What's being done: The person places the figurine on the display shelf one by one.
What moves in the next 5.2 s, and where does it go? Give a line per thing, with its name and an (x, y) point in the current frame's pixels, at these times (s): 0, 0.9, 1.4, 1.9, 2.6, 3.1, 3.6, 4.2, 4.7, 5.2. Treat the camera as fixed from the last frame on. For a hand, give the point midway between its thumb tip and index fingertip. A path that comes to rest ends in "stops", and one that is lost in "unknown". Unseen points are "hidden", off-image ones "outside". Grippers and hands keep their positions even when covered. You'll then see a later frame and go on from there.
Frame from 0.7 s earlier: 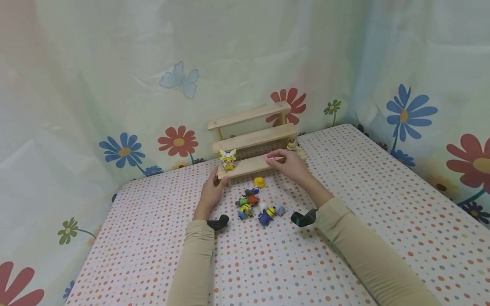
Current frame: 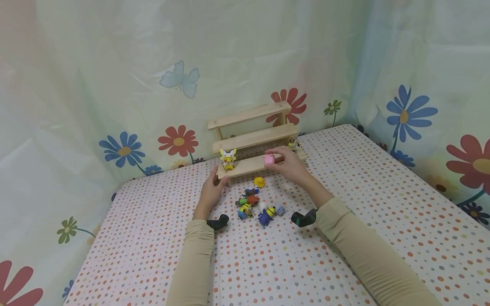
pink figurine: (269, 160) (275, 161) (277, 159) (267, 164) (258, 156) stops
right hand: (276, 159) (276, 160) (278, 156) (273, 163) (266, 156) stops

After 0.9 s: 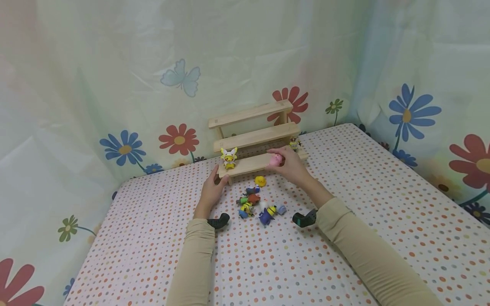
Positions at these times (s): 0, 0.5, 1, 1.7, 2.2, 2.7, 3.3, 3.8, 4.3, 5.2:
pink figurine: (276, 160) (278, 158) (268, 163) (259, 155) stops
right hand: (278, 159) (279, 155) (274, 162) (267, 155) stops

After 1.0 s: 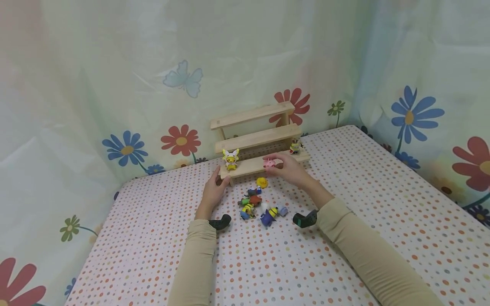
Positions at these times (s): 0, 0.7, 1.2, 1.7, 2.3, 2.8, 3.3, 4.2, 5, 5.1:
pink figurine: (269, 164) (261, 156) (261, 158) (259, 156) (260, 157) (260, 158) (260, 159) (260, 160) (255, 162) (254, 161)
right hand: (275, 163) (269, 156) (269, 157) (267, 158) (269, 158) (268, 157) (268, 159) (268, 159) (264, 161) (263, 162)

